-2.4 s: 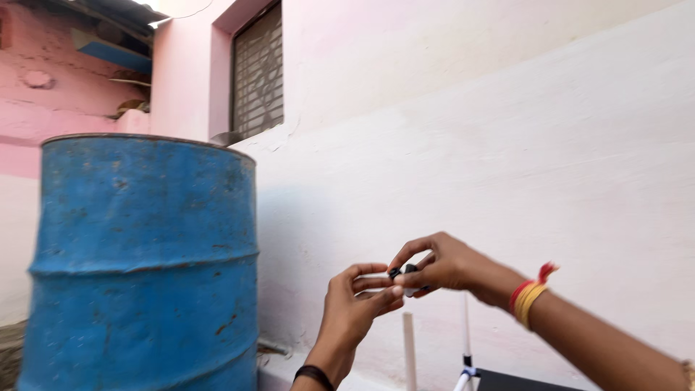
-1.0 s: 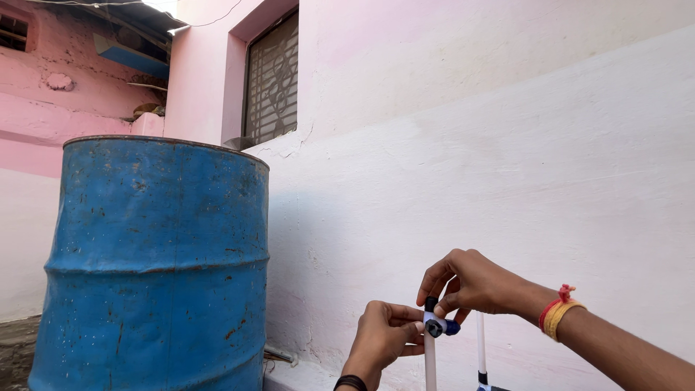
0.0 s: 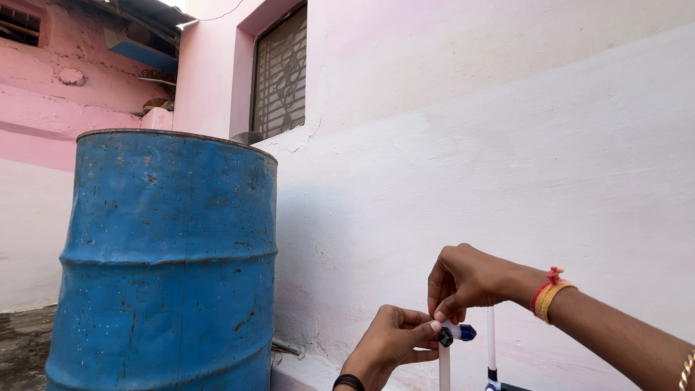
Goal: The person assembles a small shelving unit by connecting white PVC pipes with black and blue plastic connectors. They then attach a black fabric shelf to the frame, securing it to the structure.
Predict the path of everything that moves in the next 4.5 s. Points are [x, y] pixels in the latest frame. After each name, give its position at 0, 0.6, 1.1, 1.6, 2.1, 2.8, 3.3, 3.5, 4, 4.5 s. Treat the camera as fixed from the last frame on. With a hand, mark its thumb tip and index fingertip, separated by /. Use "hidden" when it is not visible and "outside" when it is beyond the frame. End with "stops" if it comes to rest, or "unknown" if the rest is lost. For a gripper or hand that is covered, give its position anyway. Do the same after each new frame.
connector with loose blue tape tail: hidden hidden hidden hidden hidden hidden outside [308, 307] [489, 199] [517, 249]
left hand: [436, 323]/[437, 329] [442, 336]/[432, 327] [445, 339]/[427, 327] [448, 339]/[436, 330] [425, 352]/[413, 333] outside outside [313, 322]/[329, 315] [474, 198]/[465, 198] [509, 246]/[487, 244]
right hand: [443, 321]/[440, 314] [443, 326]/[433, 318] [434, 314]/[436, 308] [438, 309]/[446, 304] [409, 318]/[401, 292] outside outside [316, 343]/[325, 323] [480, 197]/[480, 195] [510, 252]/[508, 244]

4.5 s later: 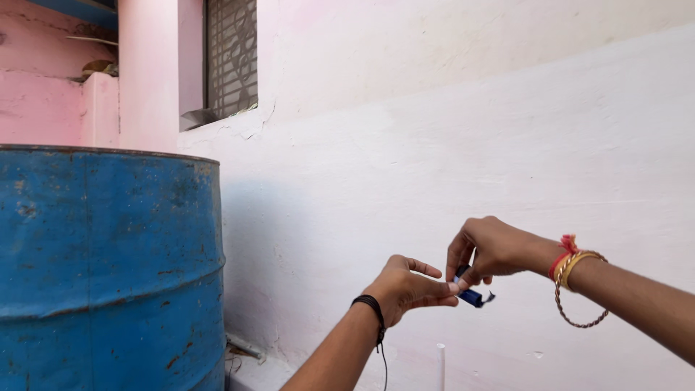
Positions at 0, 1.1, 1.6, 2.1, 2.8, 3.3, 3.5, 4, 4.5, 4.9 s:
connector with loose blue tape tail: [465, 288] [444, 332] [445, 337] [443, 338] [440, 337] [444, 340] [450, 343] [448, 342] [440, 343] [441, 355]
left hand: [456, 287]/[435, 275] [442, 355]/[442, 341] [441, 353]/[441, 347] [440, 351]/[440, 347] [438, 348]/[437, 343] [439, 352]/[439, 346] [444, 353]/[442, 347] [442, 354]/[439, 349] [435, 352]/[437, 346] [435, 370]/[436, 345]
right hand: [457, 292]/[456, 280] [441, 325]/[440, 319] [444, 331]/[442, 325] [443, 331]/[442, 327] [439, 330]/[433, 333] [445, 330]/[441, 335] [452, 338]/[446, 337] [446, 334]/[443, 335] [443, 336]/[438, 339] [437, 346]/[436, 347]

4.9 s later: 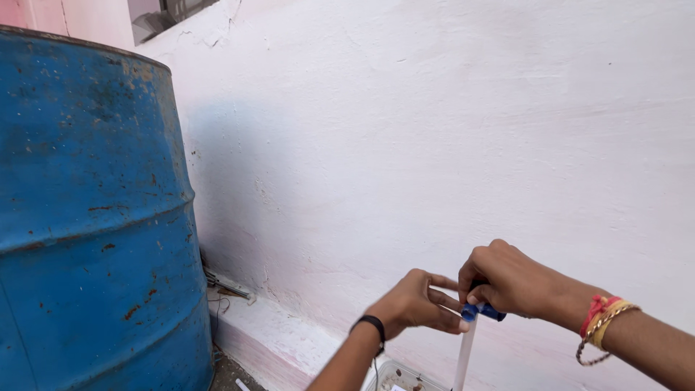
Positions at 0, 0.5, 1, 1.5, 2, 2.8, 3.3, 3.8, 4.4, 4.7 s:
connector with loose blue tape tail: [476, 311] [480, 307] [507, 341] stops
left hand: [463, 326]/[461, 293] [462, 316]/[439, 291] [221, 264]/[218, 246] outside outside [126, 390]/[112, 340] unknown
right hand: [467, 298]/[466, 298] [475, 296]/[472, 300] [201, 245]/[217, 198] outside outside [120, 388]/[125, 338] unknown

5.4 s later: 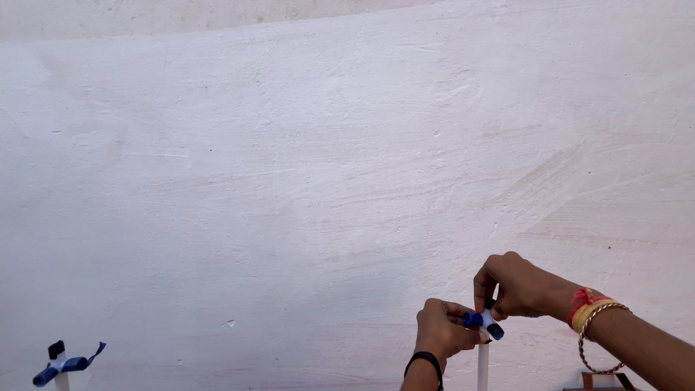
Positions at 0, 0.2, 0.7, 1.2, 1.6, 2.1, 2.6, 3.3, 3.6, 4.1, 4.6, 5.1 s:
left hand: [485, 337]/[473, 322] [485, 335]/[474, 322] [482, 337]/[479, 327] [496, 354]/[464, 322] [494, 367]/[467, 326] [487, 371]/[457, 318] [255, 254]/[240, 202] outside unknown
right hand: [495, 317]/[486, 310] [491, 317]/[482, 309] [491, 317]/[486, 312] [490, 314]/[491, 310] [494, 315]/[495, 319] [486, 314]/[498, 321] [272, 232]/[286, 188] outside unknown

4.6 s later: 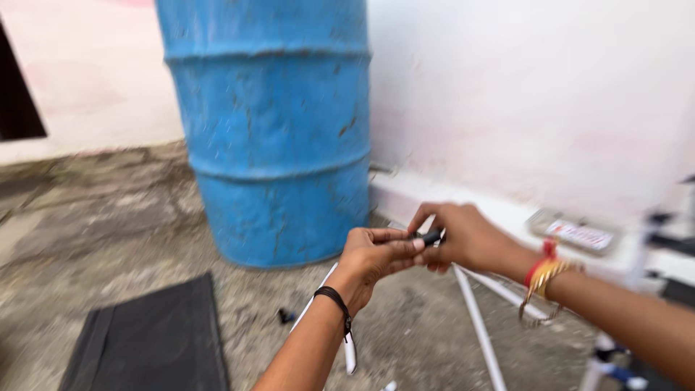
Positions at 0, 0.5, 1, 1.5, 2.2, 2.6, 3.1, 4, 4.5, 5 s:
black plastic connector: [429, 238] outside hidden hidden hidden hidden hidden hidden hidden hidden
left hand: [419, 242]/[414, 238] outside unknown
right hand: [417, 256]/[412, 232] outside unknown

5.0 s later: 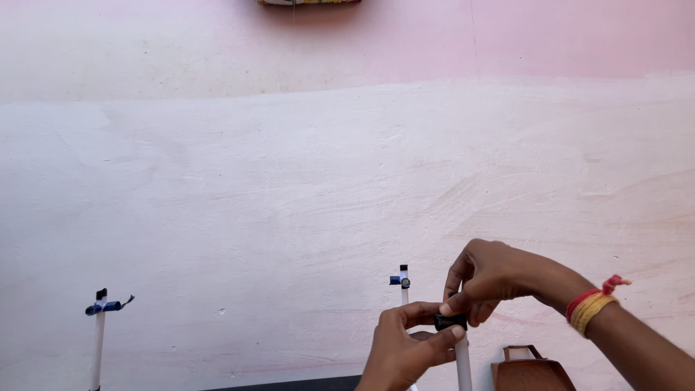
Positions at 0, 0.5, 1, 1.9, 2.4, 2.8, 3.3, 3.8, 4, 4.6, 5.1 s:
black plastic connector: [452, 320] [470, 306] [467, 297] [467, 307] [449, 309] [421, 303] hidden hidden hidden hidden hidden
left hand: [458, 328]/[447, 317] [482, 278]/[477, 284] [467, 261]/[491, 282] [468, 272]/[485, 304] [450, 275]/[469, 301] [292, 272]/[291, 240] outside outside unknown
right hand: [444, 313]/[458, 307] [479, 299]/[451, 326] [481, 312]/[484, 343] [483, 330]/[484, 348] [462, 329]/[446, 331] [333, 239]/[341, 209] outside outside outside unknown

